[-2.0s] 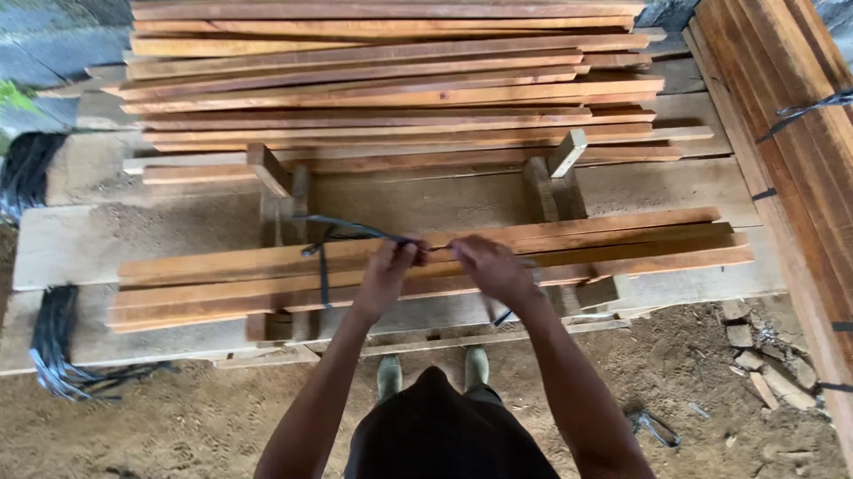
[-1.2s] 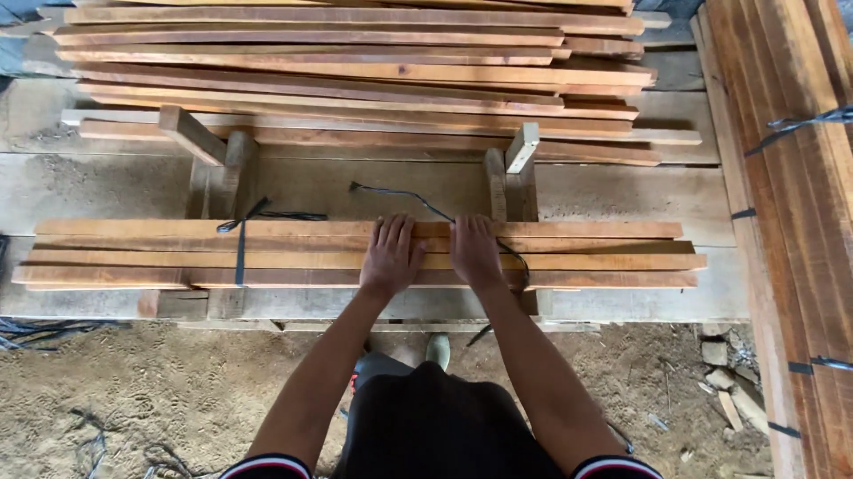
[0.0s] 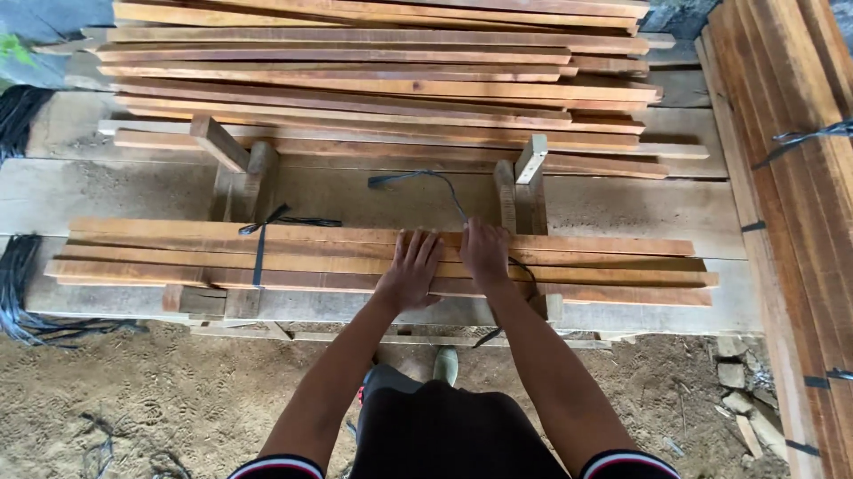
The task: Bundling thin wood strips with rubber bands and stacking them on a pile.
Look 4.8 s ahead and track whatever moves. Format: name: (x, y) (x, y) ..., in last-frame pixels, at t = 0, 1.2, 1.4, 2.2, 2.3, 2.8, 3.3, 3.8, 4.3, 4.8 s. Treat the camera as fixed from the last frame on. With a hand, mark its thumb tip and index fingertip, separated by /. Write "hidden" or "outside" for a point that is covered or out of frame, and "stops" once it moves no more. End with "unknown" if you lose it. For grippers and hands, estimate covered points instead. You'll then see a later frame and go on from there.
black rubber tie strap: (480, 234) (481, 234) (481, 240) (489, 281) (491, 301) (500, 299) (504, 294) (496, 261) (495, 234) (496, 239)
left hand: (433, 303)/(440, 242) (447, 320)/(457, 306) (463, 305)/(463, 295) (479, 333)/(495, 325) (479, 335)/(494, 329) (484, 350)/(498, 349) (487, 350)/(497, 345) (495, 264)/(500, 262) (501, 207)/(501, 237) (487, 217)/(493, 198)
right hand: (468, 225)/(471, 227) (476, 225)/(475, 236) (474, 228)/(476, 241) (487, 228)/(477, 224) (490, 245)/(482, 250) (504, 327)/(497, 320) (519, 294)/(505, 280) (506, 238)/(507, 234) (502, 228)/(496, 215) (497, 232)/(496, 244)

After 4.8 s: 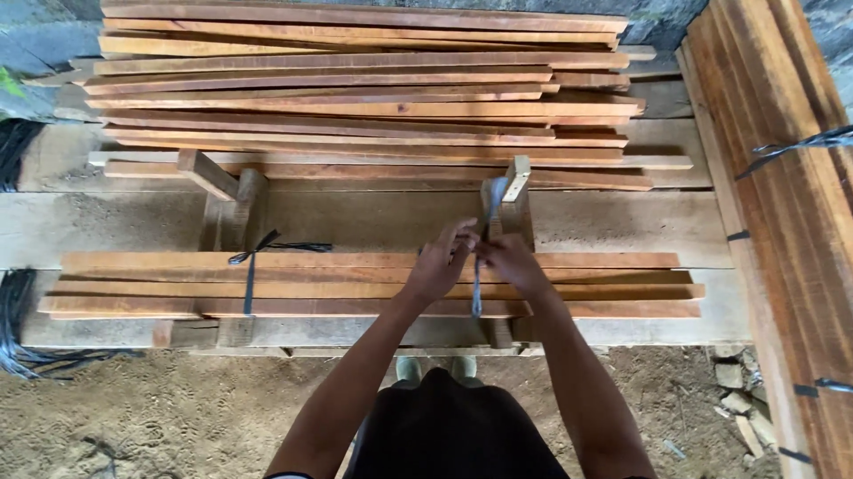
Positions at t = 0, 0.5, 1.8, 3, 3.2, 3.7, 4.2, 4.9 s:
left hand: (468, 238)/(473, 218) (482, 272)/(482, 260) (457, 231)/(470, 239) (463, 232)/(457, 260) (447, 244)/(437, 274) (466, 233)/(469, 251) (461, 233)/(463, 236) (477, 250)/(479, 269)
right hand: (480, 250)/(480, 262) (483, 231)/(485, 250) (483, 250)/(479, 251) (480, 238)/(481, 234) (498, 230)/(498, 235) (467, 219)/(475, 219) (475, 214)/(473, 222) (483, 203)/(486, 212)

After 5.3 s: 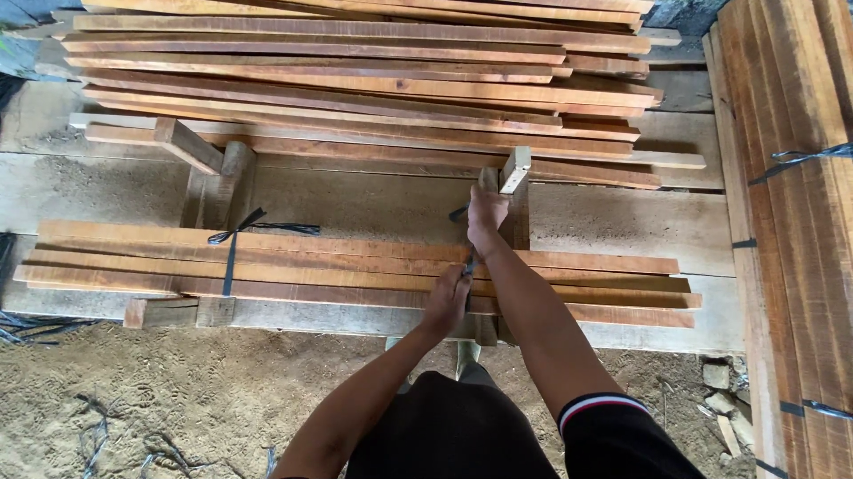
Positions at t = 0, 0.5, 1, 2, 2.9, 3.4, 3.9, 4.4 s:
left hand: (465, 279)/(468, 285) (486, 286)/(476, 292) (483, 285)/(475, 288) (473, 271)/(468, 280) (459, 271)/(458, 284) (462, 266)/(466, 275) (461, 268)/(462, 281) (443, 242)/(452, 226)
right hand: (476, 191)/(473, 202) (446, 203)/(454, 218) (442, 204)/(454, 214) (437, 200)/(446, 213) (442, 196)/(451, 209) (439, 210)/(444, 221) (460, 181)/(466, 199) (488, 246)/(494, 253)

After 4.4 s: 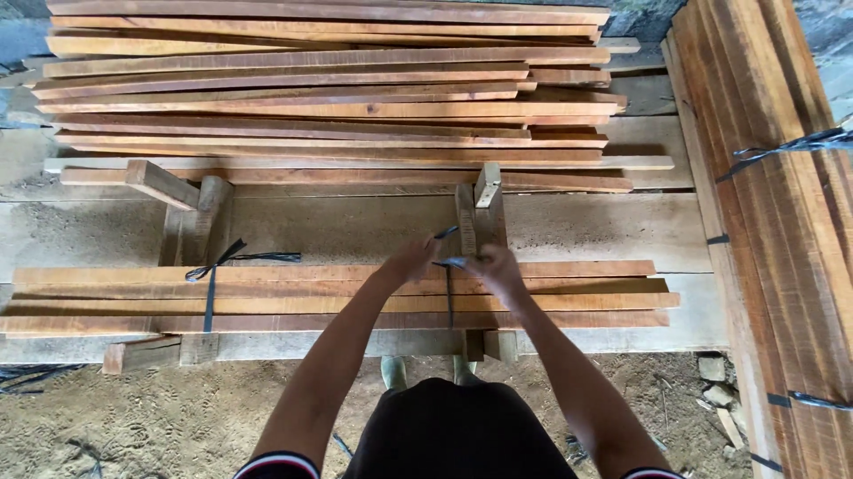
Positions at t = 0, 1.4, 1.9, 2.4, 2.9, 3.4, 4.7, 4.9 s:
left hand: (427, 256)/(435, 240) (432, 249)/(444, 263) (442, 260)/(442, 249) (454, 260)/(450, 253) (453, 258)/(447, 257) (450, 260)/(443, 255) (433, 257)/(425, 267) (433, 259)/(426, 264)
right hand: (468, 259)/(475, 266) (460, 282)/(433, 254) (467, 282)/(454, 254) (453, 228)/(437, 203) (451, 271)/(456, 245) (449, 271)/(445, 257) (448, 266)/(463, 274) (443, 262)/(465, 269)

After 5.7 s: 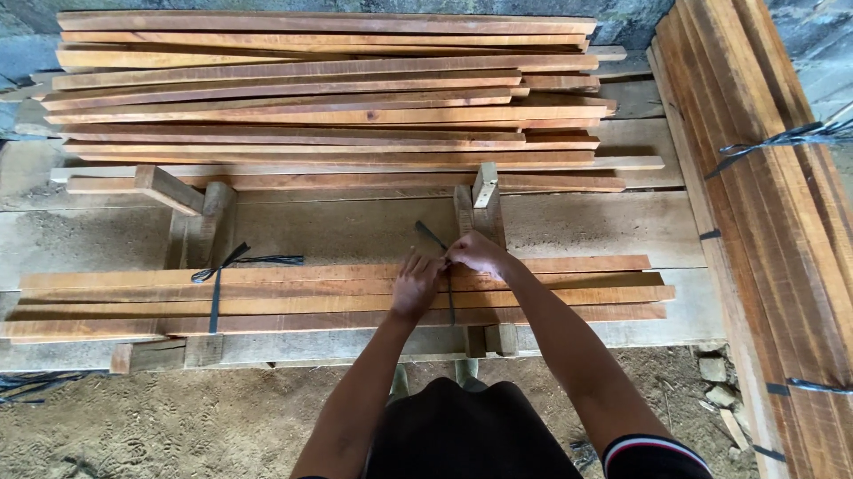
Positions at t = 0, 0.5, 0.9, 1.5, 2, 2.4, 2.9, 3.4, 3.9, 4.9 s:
black rubber tie strap: (448, 269) (453, 271) (451, 270) (441, 255) (438, 251) (417, 287) (417, 287) (417, 287) (417, 287) (375, 279)
left hand: (442, 264)/(441, 266) (444, 276)/(440, 276) (445, 262)/(442, 270) (443, 269)/(441, 279) (445, 266)/(444, 275) (423, 276)/(423, 274) (329, 269)/(322, 272) (279, 297)/(260, 270) (284, 338)/(272, 286) (268, 320)/(270, 282)
right hand: (450, 260)/(452, 267) (457, 244)/(458, 255) (458, 242)/(457, 249) (441, 217)/(448, 226) (442, 224)/(450, 233) (447, 229)/(456, 227) (440, 252)/(446, 235) (429, 286)/(441, 258) (420, 335)/(426, 282) (449, 315)/(426, 278)

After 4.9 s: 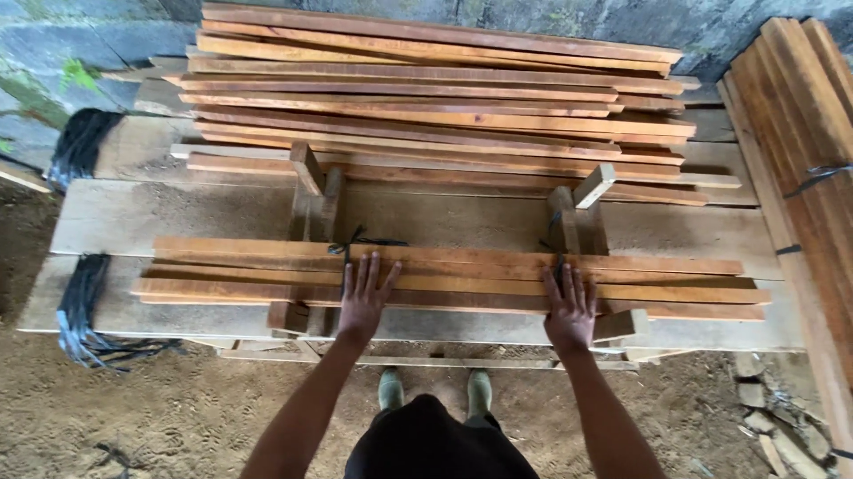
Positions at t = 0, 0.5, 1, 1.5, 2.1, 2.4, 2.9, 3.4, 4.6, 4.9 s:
bundle of thin wood strips: (450, 278) (457, 276) (461, 247) (458, 245) (455, 247) (452, 244) (456, 246) (463, 244) stops
black rubber tie strap: (552, 253) (574, 266) (566, 291) (602, 267) (566, 293) (561, 288) (556, 284) (582, 280) (626, 249) (629, 250)
left hand: (379, 303)/(399, 263) (376, 289)/(397, 257) (373, 259)/(379, 220) (441, 254)/(423, 220) (402, 257)/(379, 232) (380, 244)/(376, 225) (404, 258)/(382, 232) (474, 260)/(466, 226) (529, 257)/(526, 228) (538, 257)/(534, 227)
right hand: (557, 305)/(545, 268) (565, 294)/(552, 260) (570, 257)/(571, 224) (511, 261)/(531, 226) (541, 269)/(560, 243) (541, 267)/(560, 245) (538, 266)/(562, 244) (534, 265)/(559, 237) (648, 260)/(647, 227) (648, 260)/(646, 226)

